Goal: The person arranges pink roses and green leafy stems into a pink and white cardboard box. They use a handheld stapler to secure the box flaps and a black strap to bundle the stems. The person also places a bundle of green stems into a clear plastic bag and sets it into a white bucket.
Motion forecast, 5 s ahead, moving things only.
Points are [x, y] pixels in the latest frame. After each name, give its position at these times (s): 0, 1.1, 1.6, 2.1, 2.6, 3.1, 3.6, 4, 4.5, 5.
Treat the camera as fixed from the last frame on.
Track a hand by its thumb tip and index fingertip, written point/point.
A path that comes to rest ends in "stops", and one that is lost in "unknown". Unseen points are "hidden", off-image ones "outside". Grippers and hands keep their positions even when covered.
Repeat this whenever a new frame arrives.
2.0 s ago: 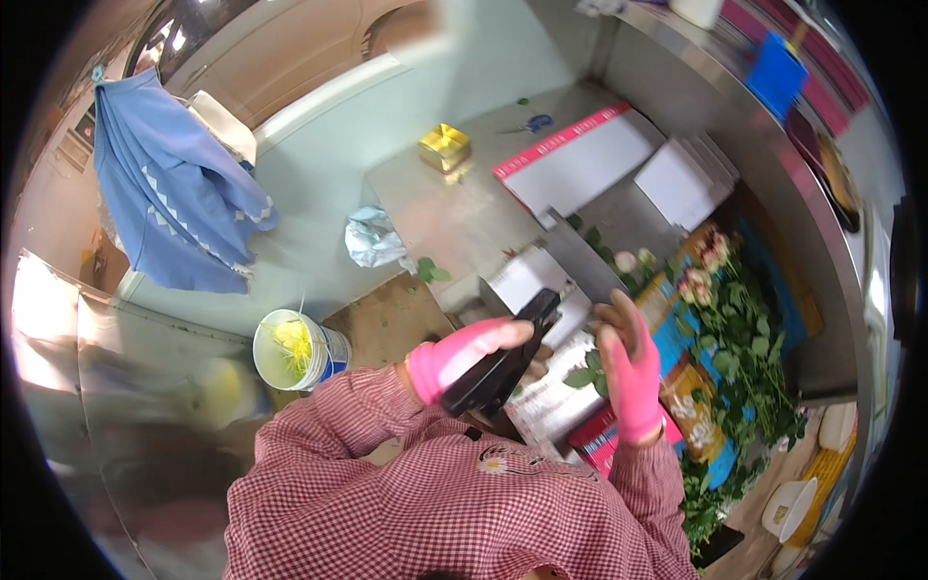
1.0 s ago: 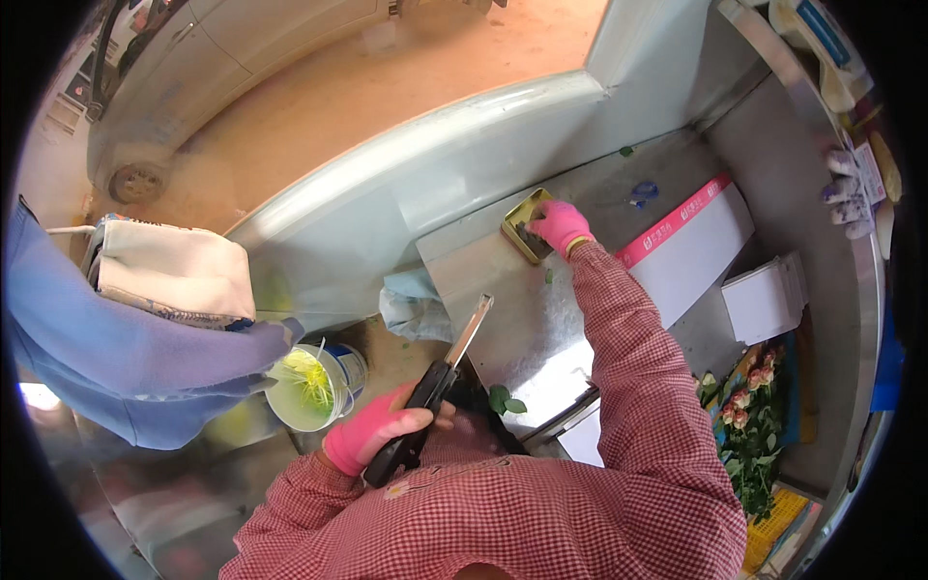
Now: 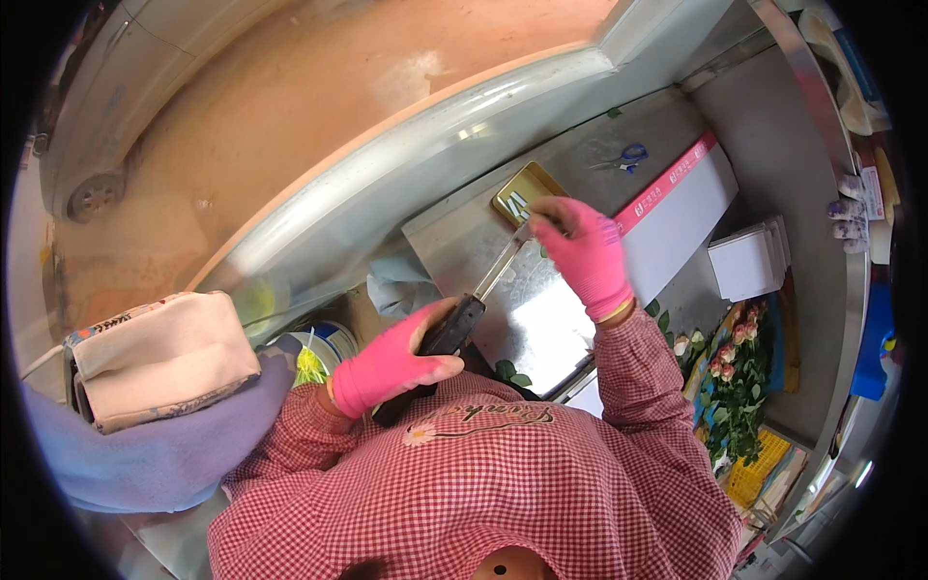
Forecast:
black handheld stapler: [445, 342] [435, 322] [431, 326] [422, 313] [422, 301] [454, 333] [468, 382] [456, 395] [448, 390] [493, 378]
strip of metal staples: [525, 229] [504, 208] [498, 216] [457, 238] [457, 235] hidden hidden hidden hidden hidden
strip of metal staples: hidden hidden hidden hidden [532, 182] [528, 225] [564, 300] [544, 323] hidden hidden
left hand: [458, 366]/[461, 307] [451, 345]/[454, 290] [449, 353]/[444, 292] [438, 335]/[437, 280] [432, 324]/[439, 273] [466, 373]/[465, 293] [473, 430]/[484, 342] [461, 441]/[470, 357] [451, 437]/[463, 355] [505, 421]/[510, 351]
right hand: [530, 227]/[533, 211] [518, 195]/[514, 181] [511, 205]/[512, 188] [530, 189]/[531, 173] [529, 177]/[527, 169] [570, 244]/[539, 214] [591, 289]/[578, 226] [576, 318]/[558, 256] [538, 311]/[528, 259] [528, 386]/[527, 349]

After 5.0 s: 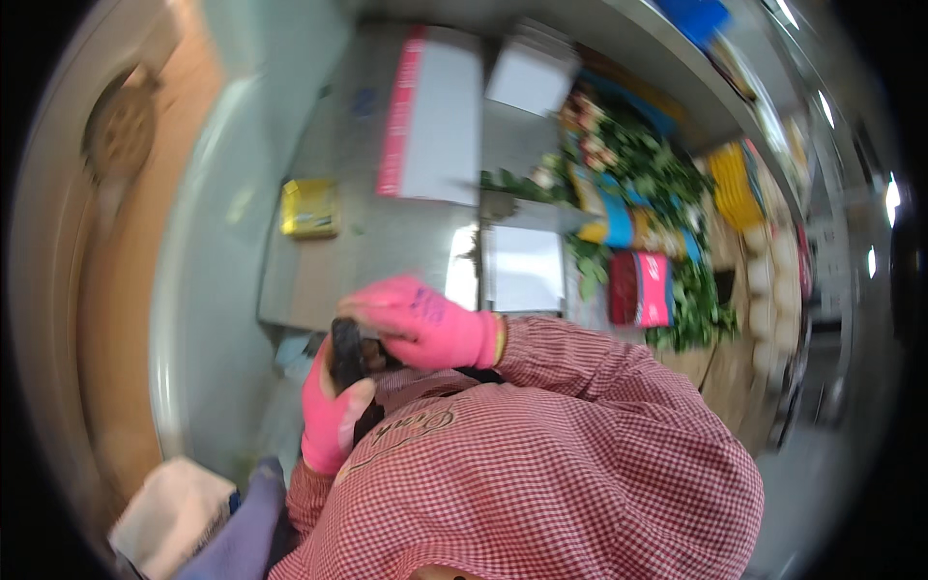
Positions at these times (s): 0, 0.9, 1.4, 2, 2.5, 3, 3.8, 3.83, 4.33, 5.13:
black handheld stapler: [349, 360] [667, 360] [684, 323] [706, 301] [673, 335] [698, 252] [680, 269] [678, 267] [698, 213] [494, 276]
rose bunch in pink and blue cardboard wrap: [664, 293] [714, 293] [729, 261] [714, 264] [696, 275] [687, 283] [684, 285] stops
left hand: [376, 383]/[357, 327] [687, 311]/[690, 303] [712, 259]/[716, 254] [705, 277]/[705, 274] [694, 307]/[693, 307] [686, 253]/[668, 251] [684, 252]/[677, 256] [682, 251]/[675, 254] [728, 214]/[716, 204] [619, 109]/[601, 86]
right hand: [391, 339]/[348, 316] [684, 368]/[677, 360] [707, 327]/[696, 320] [728, 303]/[722, 308] [694, 336]/[687, 328] [720, 258]/[708, 243] [701, 263]/[692, 251] [700, 262]/[692, 251] [747, 248]/[730, 226] [727, 316]/[715, 319]

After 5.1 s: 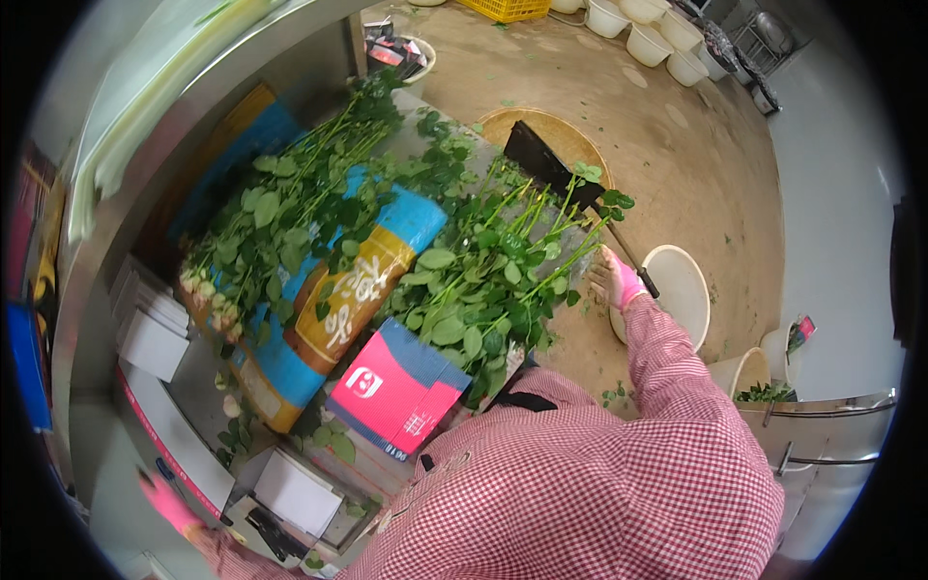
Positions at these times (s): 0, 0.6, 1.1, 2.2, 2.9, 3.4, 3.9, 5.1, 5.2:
rose bunch in pink and blue cardboard wrap: [442, 336] [497, 271] [517, 225] [464, 285] [463, 255] [455, 303] [459, 289] [462, 289] [469, 287]
long-handled stem cutter blade: [592, 206] [592, 206] [592, 206] hidden hidden [647, 112] [601, 193] [632, 172] [645, 145]
left hand: [162, 473]/[149, 466] [551, 187]/[520, 173] [573, 177]/[561, 168] [582, 180]/[577, 180] [598, 163]/[592, 162] [564, 183]/[555, 183] [566, 176]/[552, 174] stops
right hand: [601, 243]/[591, 253] [562, 192]/[553, 209] [588, 170]/[571, 171] unknown

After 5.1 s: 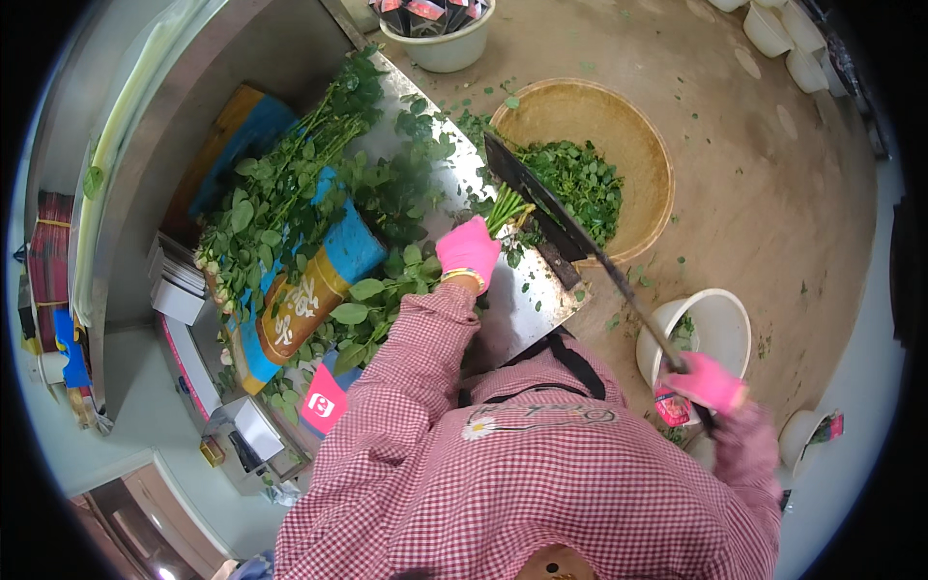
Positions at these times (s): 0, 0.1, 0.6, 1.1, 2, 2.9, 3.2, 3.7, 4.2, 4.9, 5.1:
rose bunch in pink and blue cardboard wrap: [370, 331] [379, 330] [419, 316] [371, 355] [260, 389] [270, 420] [291, 456] [308, 455] [302, 445] [318, 461] [331, 453]
long-handled stem cutter blade: [602, 261] [610, 246] [576, 253] [508, 442] stops
yellow rubber band: hidden hidden hidden hidden hidden hidden [289, 404] [410, 388] [372, 367] [422, 450] [465, 407]
left hand: [494, 240]/[477, 235] [498, 236]/[479, 231] [520, 237]/[499, 235] [502, 275]/[477, 259] [375, 349]/[366, 324] [366, 409]/[350, 374] [396, 453]/[378, 422] [414, 444]/[401, 410] [380, 399]/[364, 376] [427, 474]/[415, 448] [470, 439]/[453, 410]
right hand: [664, 380]/[666, 378] [699, 379]/[698, 380] [617, 343]/[627, 331] [566, 242]/[572, 236] outside [525, 381]/[471, 360] [325, 382]/[263, 410] [430, 342]/[445, 322] [436, 474]/[427, 463] [441, 443]/[411, 434] [485, 373]/[454, 330]

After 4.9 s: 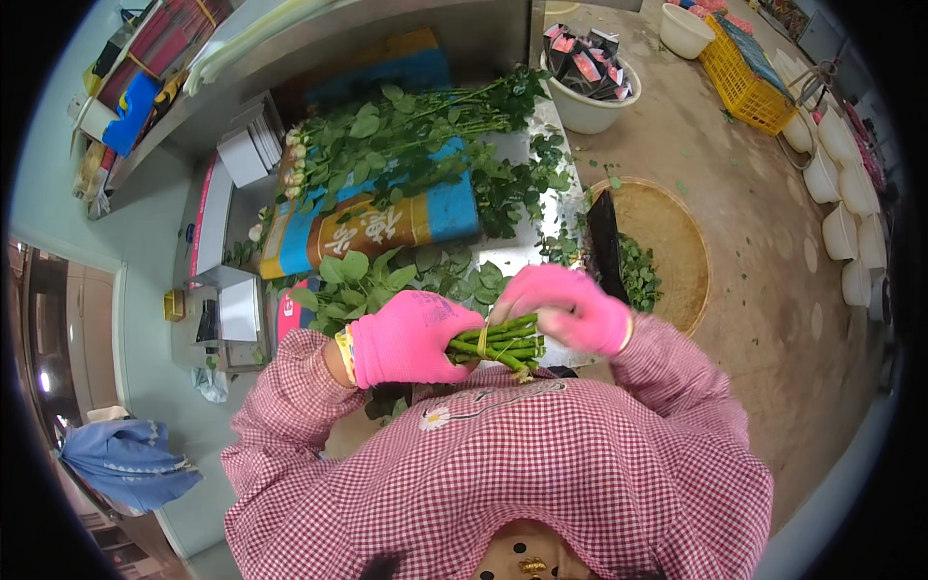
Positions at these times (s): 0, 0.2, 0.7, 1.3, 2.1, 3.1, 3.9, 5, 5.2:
rose bunch in pink and blue cardboard wrap: [370, 307] [384, 309] [472, 288] [456, 276] [458, 268] [484, 142] [395, 163] [487, 143] [547, 239]
clear plastic flower sleeve: outside outside outside outside outside outside outside [612, 39] [683, 132]
yellow rubber band: [483, 342] [541, 320] hidden hidden hidden hidden hidden hidden hidden
left hand: [471, 368]/[476, 338] [530, 350]/[525, 321] outside outside outside outside outside [414, 149]/[419, 134] [534, 331]/[554, 321]
right hand: [536, 318]/[505, 306] [565, 302]/[550, 267] [597, 264]/[591, 250] [513, 241]/[521, 264] [493, 241]/[531, 269] [479, 147]/[522, 118] [365, 38]/[440, 29] [505, 78]/[557, 52] [591, 170]/[627, 130]

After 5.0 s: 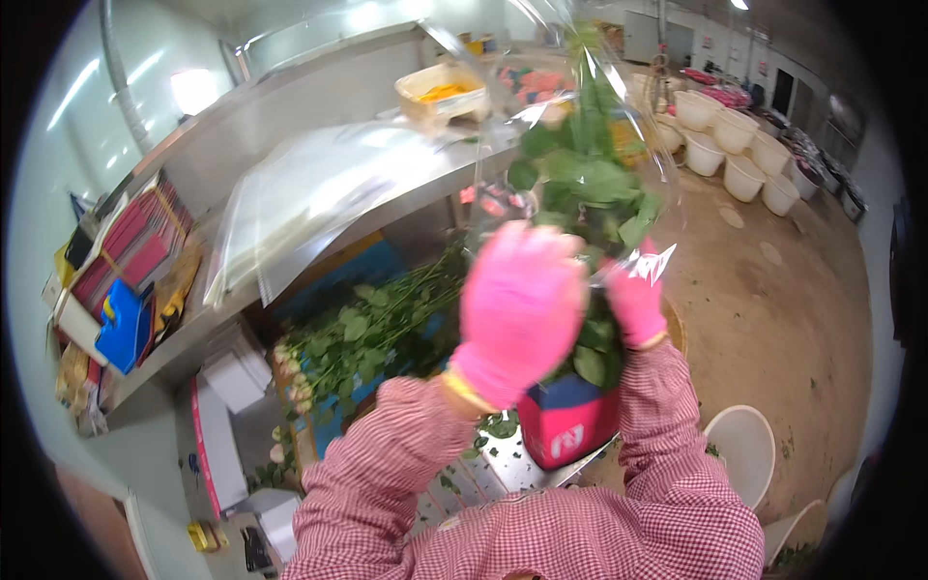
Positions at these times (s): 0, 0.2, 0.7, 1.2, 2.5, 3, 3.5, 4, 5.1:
rose bunch in pink and blue cardboard wrap: [580, 275] [633, 309] [772, 392] [800, 424] [791, 415] [778, 408] hidden hidden hidden
clear plastic flower sleeve: [577, 174] [657, 211] [796, 352] [808, 410] [787, 407] [779, 398] hidden hidden hidden
white cardboard sheet with pink edge: [218, 449] [218, 449] [218, 449] [218, 449] [218, 449] [218, 449] [218, 449] [218, 449] [178, 500]
left hand: [576, 289]/[581, 277] [680, 332]/[687, 317] [718, 382]/[723, 320] [799, 415]/[801, 410] [767, 395]/[763, 401] [766, 396]/[763, 398] [717, 514]/[710, 510] outside outside
right hand: [590, 232]/[582, 204] [645, 257]/[633, 229] [806, 338]/[802, 320] [805, 403]/[808, 398] [798, 414]/[795, 421] [793, 406]/[795, 409] [749, 468]/[743, 460] [376, 513]/[357, 477] [221, 538]/[219, 528]

